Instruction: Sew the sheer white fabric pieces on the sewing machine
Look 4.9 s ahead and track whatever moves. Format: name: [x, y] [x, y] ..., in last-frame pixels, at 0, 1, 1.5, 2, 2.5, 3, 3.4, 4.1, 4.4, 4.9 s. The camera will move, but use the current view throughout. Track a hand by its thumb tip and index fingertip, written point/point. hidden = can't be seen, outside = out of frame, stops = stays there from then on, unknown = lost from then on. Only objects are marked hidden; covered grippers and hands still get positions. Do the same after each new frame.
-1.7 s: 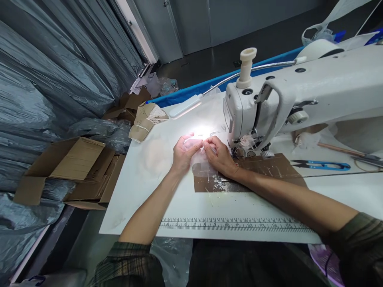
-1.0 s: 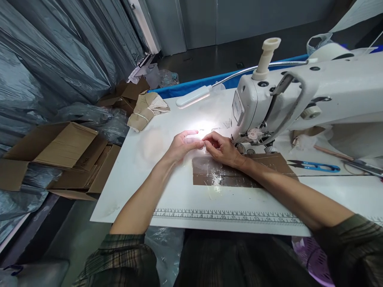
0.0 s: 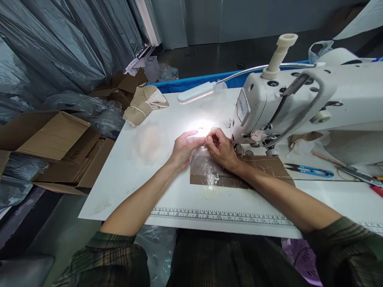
sheer white fabric piece: [199, 155] [198, 150] [199, 152] [200, 154] [197, 149] [199, 148] [199, 142] [203, 152] [202, 152] [202, 156]
left hand: [208, 141]/[199, 133] [205, 142]/[196, 132] [207, 144]/[199, 133] [206, 142]/[198, 133] [197, 132]/[192, 131] [197, 130]/[191, 130] [201, 133]/[192, 130] [206, 140]/[198, 131] [207, 141]/[199, 131] [208, 146]/[201, 133]
right hand: [207, 139]/[209, 141] [207, 143]/[206, 140] [208, 143]/[210, 145] [209, 139]/[210, 141] [206, 139]/[205, 137] [207, 140]/[204, 135] [205, 139]/[203, 137] [207, 134]/[208, 146] stops

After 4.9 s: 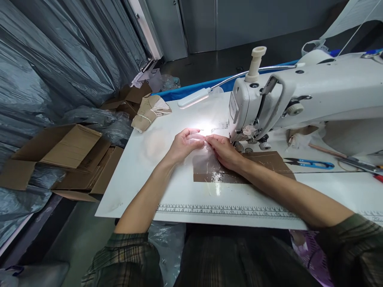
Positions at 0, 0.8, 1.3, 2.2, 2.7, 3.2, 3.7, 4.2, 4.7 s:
sheer white fabric piece: [202, 154] [273, 269] [276, 272] [280, 254] [282, 241] [285, 238] [283, 236] [247, 203] [218, 173]
blue thread snips: [311, 163] [311, 163] [311, 163] [300, 161] [336, 238] [314, 248] [310, 245] [336, 175] [343, 165]
left hand: [207, 144]/[201, 133] outside/[285, 238] outside/[284, 237] [314, 273]/[286, 226] [317, 255]/[285, 215] [318, 251]/[290, 215] [314, 249]/[288, 214] [268, 195]/[249, 175] [209, 158]/[206, 151]
right hand: [203, 138]/[205, 145] [306, 285]/[288, 268] [305, 285]/[298, 279] [299, 168]/[291, 159] [349, 243]/[325, 236] [317, 250]/[306, 257] [310, 248]/[303, 254] [318, 191]/[318, 175] [262, 182]/[252, 174]

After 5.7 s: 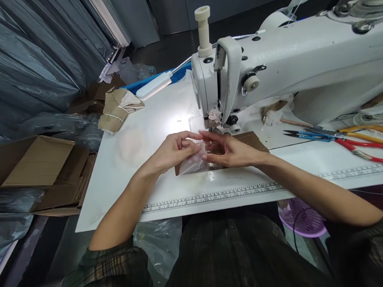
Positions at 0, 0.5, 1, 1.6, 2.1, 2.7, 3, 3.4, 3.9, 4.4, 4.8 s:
sheer white fabric piece: [194, 161] [203, 165] [203, 156] [212, 156] [206, 157] [198, 153] [209, 154] [208, 156] [211, 155] stops
left hand: [207, 147]/[205, 140] [193, 148]/[194, 143] [195, 115]/[199, 110] [209, 154]/[210, 155] [206, 152]/[205, 151] [203, 129]/[203, 124] [205, 162]/[206, 160] [204, 154]/[205, 155] [211, 160]/[211, 159] stops
right hand: [202, 159]/[194, 137] [223, 178]/[215, 171] [216, 143]/[219, 144] [219, 141]/[218, 143] [211, 157]/[215, 160] [212, 149]/[208, 144] [217, 147]/[208, 145] [226, 156]/[212, 155] [224, 149]/[211, 145] [223, 148]/[211, 143] [222, 151]/[211, 146]

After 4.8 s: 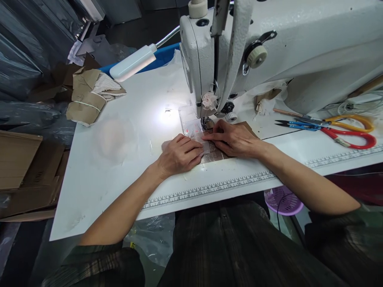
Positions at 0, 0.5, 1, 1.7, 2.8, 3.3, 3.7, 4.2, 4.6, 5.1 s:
sheer white fabric piece: [204, 149] [206, 149] [206, 151] [202, 146] [203, 144] [200, 140] [199, 139] [199, 140] [203, 143] [204, 145]
left hand: [203, 154]/[204, 153] [203, 155]/[205, 153] [203, 156]/[205, 154] [202, 156]/[201, 141] [204, 149]/[202, 136] [202, 142]/[202, 126] [202, 143]/[203, 126] [201, 143]/[202, 127] [199, 150]/[200, 146] [199, 154]/[202, 149]
right hand: [215, 143]/[204, 139] [221, 140]/[207, 138] [220, 148]/[206, 146] [218, 150]/[206, 148] [218, 150]/[205, 148] [216, 143]/[205, 140] stops

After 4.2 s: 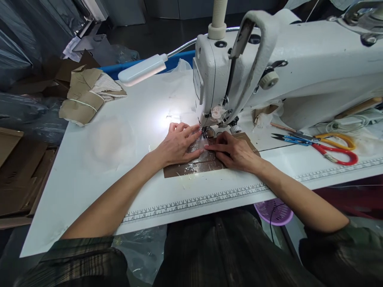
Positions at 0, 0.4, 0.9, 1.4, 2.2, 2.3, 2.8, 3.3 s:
left hand: [202, 152]/[203, 135] [200, 159]/[200, 154] [200, 163]/[202, 157] [200, 162]/[203, 155] [201, 157]/[203, 146] [201, 155]/[203, 144] [204, 155]/[201, 138] [204, 153]/[199, 135]
right hand: [216, 152]/[206, 149] [217, 152]/[205, 149] [216, 152]/[205, 148] [215, 153]/[205, 146] [213, 151]/[206, 143] [212, 150]/[205, 142] [221, 140]/[217, 143] [223, 135]/[222, 131]

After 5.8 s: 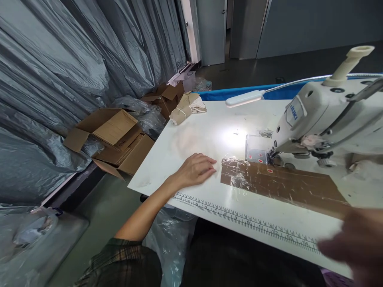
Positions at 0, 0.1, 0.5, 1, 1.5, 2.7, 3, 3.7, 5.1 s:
sheer white fabric piece: hidden hidden [212, 165] [205, 160] [249, 181] [246, 169] [229, 139] [230, 136] [228, 136]
left hand: [214, 170]/[213, 171] [217, 175]/[215, 174] [203, 157]/[202, 158] [199, 152]/[200, 156] [205, 160]/[206, 157] [252, 159]/[249, 149] [237, 125]/[232, 126] [234, 123]/[229, 123] [237, 130]/[228, 123]

